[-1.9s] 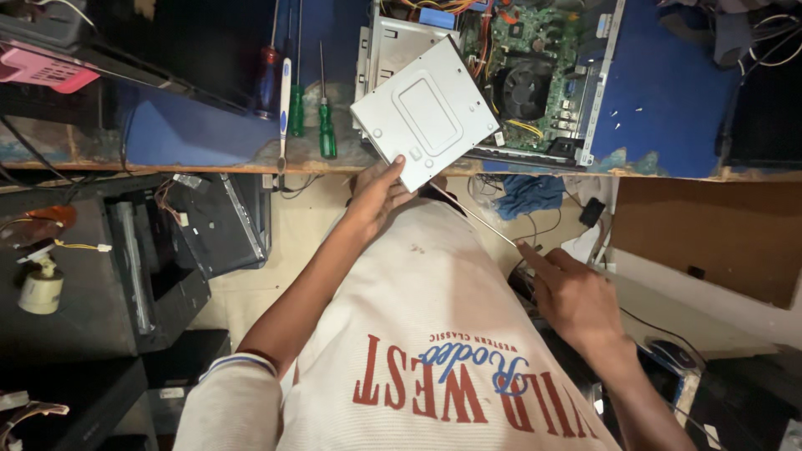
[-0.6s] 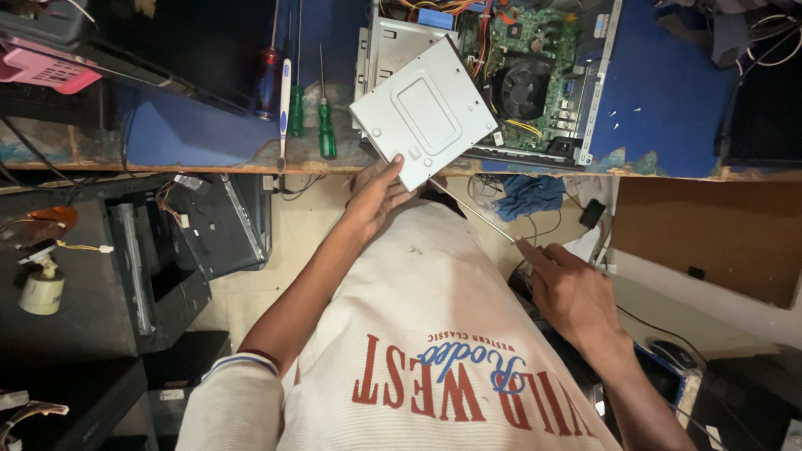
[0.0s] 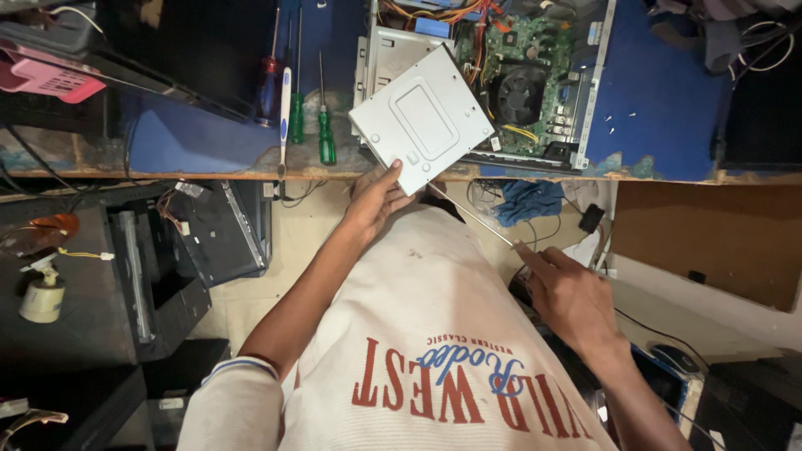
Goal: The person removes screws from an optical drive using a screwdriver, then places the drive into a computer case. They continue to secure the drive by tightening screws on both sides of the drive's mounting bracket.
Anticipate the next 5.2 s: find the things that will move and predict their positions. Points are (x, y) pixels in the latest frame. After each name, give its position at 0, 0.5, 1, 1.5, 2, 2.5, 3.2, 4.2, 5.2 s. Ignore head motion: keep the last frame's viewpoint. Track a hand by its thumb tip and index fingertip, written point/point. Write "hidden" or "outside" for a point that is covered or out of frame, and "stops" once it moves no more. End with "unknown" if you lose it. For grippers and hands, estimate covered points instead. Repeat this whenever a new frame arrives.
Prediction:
silver optical drive: (421, 119) (420, 117) (414, 107) (407, 101) (408, 119) (410, 105) stops
long green-handled screwdriver: (501, 237) (495, 229) (484, 223) (472, 212) (446, 226) (442, 225) (444, 222) (480, 215) (485, 208)
left hand: (399, 163)/(407, 165) (396, 162)/(402, 164) (390, 150)/(398, 156) (348, 102)/(327, 92) (341, 72)/(351, 53) (338, 70)/(338, 51) (335, 69)/(336, 45) (341, 65)/(337, 51) (346, 67)/(343, 51)
right hand: (534, 278)/(520, 243) (537, 288)/(512, 233) (520, 274)/(500, 227) (511, 242)/(484, 213) (480, 259)/(459, 230) (463, 254)/(449, 223) (467, 257)/(450, 221) (491, 247)/(487, 215) (501, 245)/(492, 213)

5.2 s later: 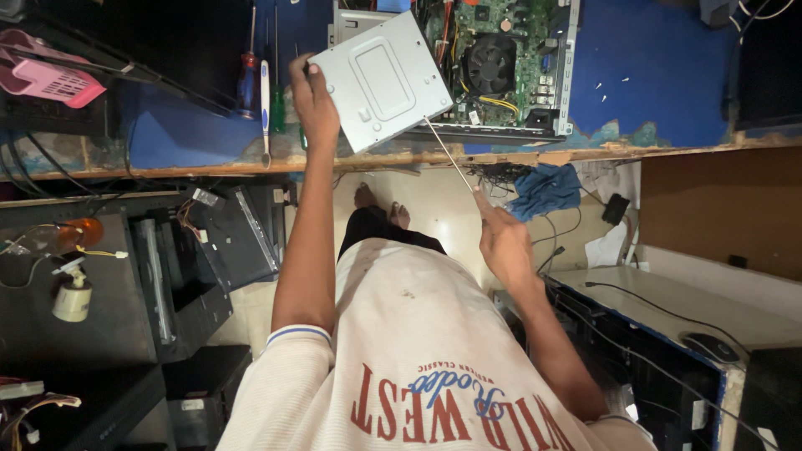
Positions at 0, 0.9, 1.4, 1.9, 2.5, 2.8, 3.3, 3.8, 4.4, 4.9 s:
long green-handled screwdriver: (467, 183) (475, 188) (470, 181) (496, 131) (472, 199) (441, 209) (440, 210) (436, 204) (423, 201) (446, 198)
left hand: (312, 50)/(312, 38) (406, 38)/(378, 3) (404, 38)/(379, 4) (405, 38)/(378, 9) (323, 63)/(288, 46) (349, 139)/(350, 145) (358, 137)/(362, 142) (362, 132)/(366, 138) (358, 125)/(360, 134) (357, 127)/(358, 134)
right hand: (487, 220)/(474, 187) (496, 229)/(485, 193) (494, 221)/(480, 184) (553, 168)/(521, 148) (509, 237)/(500, 214) (473, 245)/(464, 223) (473, 247)/(464, 224) (468, 237)/(458, 217) (443, 233)/(430, 206) (475, 236)/(466, 214)

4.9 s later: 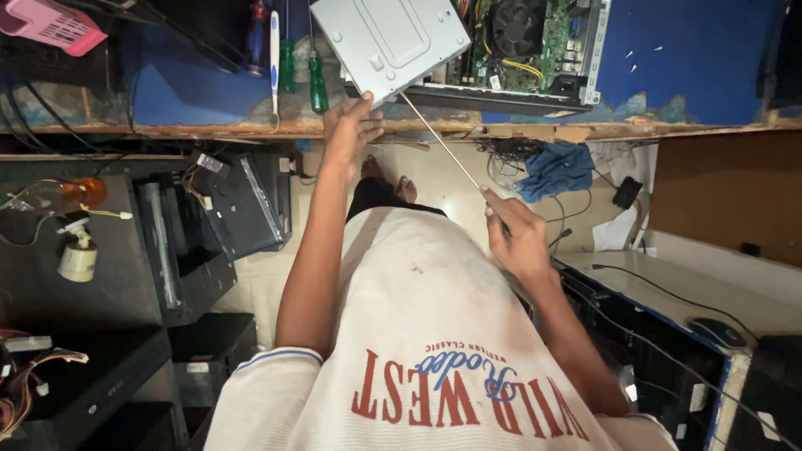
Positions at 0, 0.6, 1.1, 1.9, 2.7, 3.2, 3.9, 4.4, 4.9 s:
silver optical drive: (390, 31) (394, 31) (394, 30) (395, 29) (369, 37) (428, 27) (431, 35) stops
long green-handled screwdriver: (462, 168) (462, 165) (462, 163) (463, 162) (435, 151) (420, 145) (583, 255) (556, 221) (520, 173)
left hand: (370, 88)/(371, 97) (375, 88)/(377, 97) (375, 88)/(379, 98) (375, 87)/(379, 96) (362, 63)/(378, 89) (374, 33)/(389, 49) (358, 130)/(357, 139) (346, 188)/(344, 193) (406, 123)/(406, 118)
right hand: (490, 209)/(483, 185) (496, 206)/(486, 182) (498, 205)/(487, 180) (498, 206)/(486, 178) (432, 72)/(426, 62) (459, 152)/(456, 152) (595, 295)/(600, 278) (515, 305)/(517, 299) (552, 217)/(551, 197)

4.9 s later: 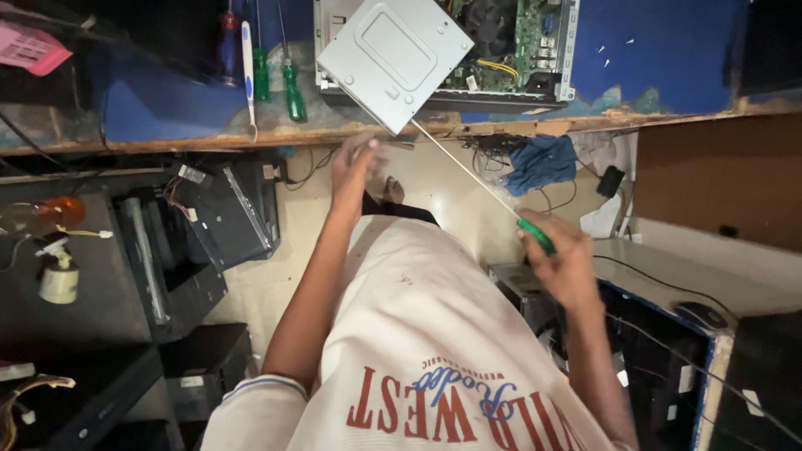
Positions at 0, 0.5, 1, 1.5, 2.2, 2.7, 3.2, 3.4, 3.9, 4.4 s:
long green-handled screwdriver: (489, 190) (515, 152) (505, 172) (509, 180) (499, 174) (496, 172) (495, 171) stops
left hand: (374, 142)/(375, 136) (394, 136)/(391, 132) stops
right hand: (523, 234)/(521, 214) (565, 203)/(585, 196) (541, 186)/(574, 184) (548, 193)/(572, 192) (535, 184)/(560, 184) (529, 180)/(556, 180) (526, 178)/(552, 177) (531, 173)/(556, 175) (524, 172)/(545, 174) (522, 171)/(546, 174)

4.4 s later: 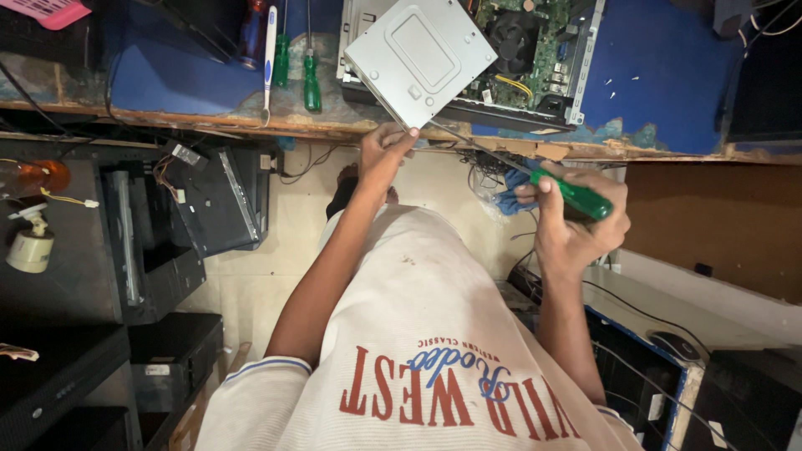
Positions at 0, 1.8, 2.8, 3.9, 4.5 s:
silver optical drive: (421, 55) (409, 52) (427, 72) (596, 76) (403, 70)
long green-handled screwdriver: (519, 168) outside (525, 215) hidden (539, 168)
left hand: (417, 132)/(410, 130) (404, 137)/(401, 136) (402, 114)/(398, 121) (464, 116)/(472, 79) (369, 101)/(359, 93)
right hand: (548, 175)/(570, 180) outside (523, 178)/(518, 177) (633, 117)/(615, 104) (512, 152)/(509, 141)

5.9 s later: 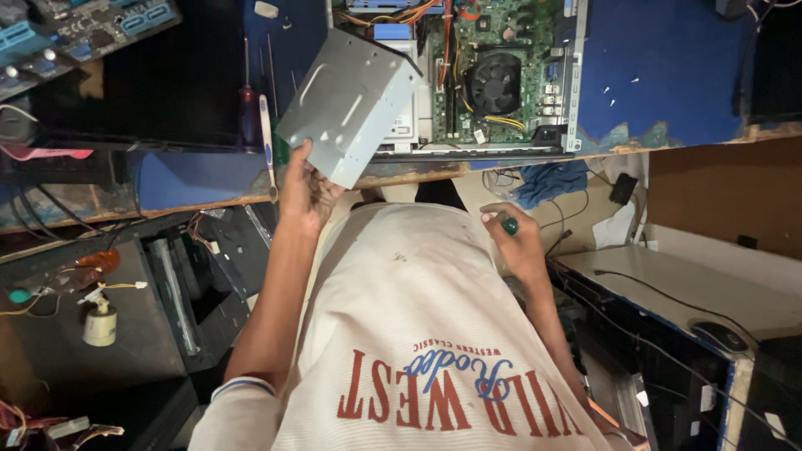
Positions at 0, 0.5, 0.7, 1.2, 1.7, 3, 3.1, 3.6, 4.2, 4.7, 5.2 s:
silver optical drive: (347, 108) (355, 117) (359, 115) (373, 108) (373, 108) (373, 108) (372, 107) (385, 94) stops
long green-handled screwdriver: (509, 228) (513, 223) (519, 217) (349, 190) (284, 122) (296, 110) stops
small silver screw: (613, 103) (613, 103) (613, 103) (613, 103) hidden hidden hidden (466, 156) (414, 149) stops
left hand: (307, 143)/(325, 142) (338, 160)/(338, 163) (344, 155)/(346, 168) (352, 216)/(377, 214) (305, 180)/(280, 150) (351, 178)/(363, 172) (367, 169)/(374, 165) (379, 140)/(409, 160) (388, 133)/(412, 153) stops
right hand: (488, 221)/(485, 213) (498, 222)/(499, 214) (505, 218)/(506, 204) (401, 267)/(387, 256) (414, 251)/(399, 238) (627, 77)/(625, 81) (635, 79)/(631, 79) (472, 165)/(474, 156) (426, 152)/(427, 144) stops

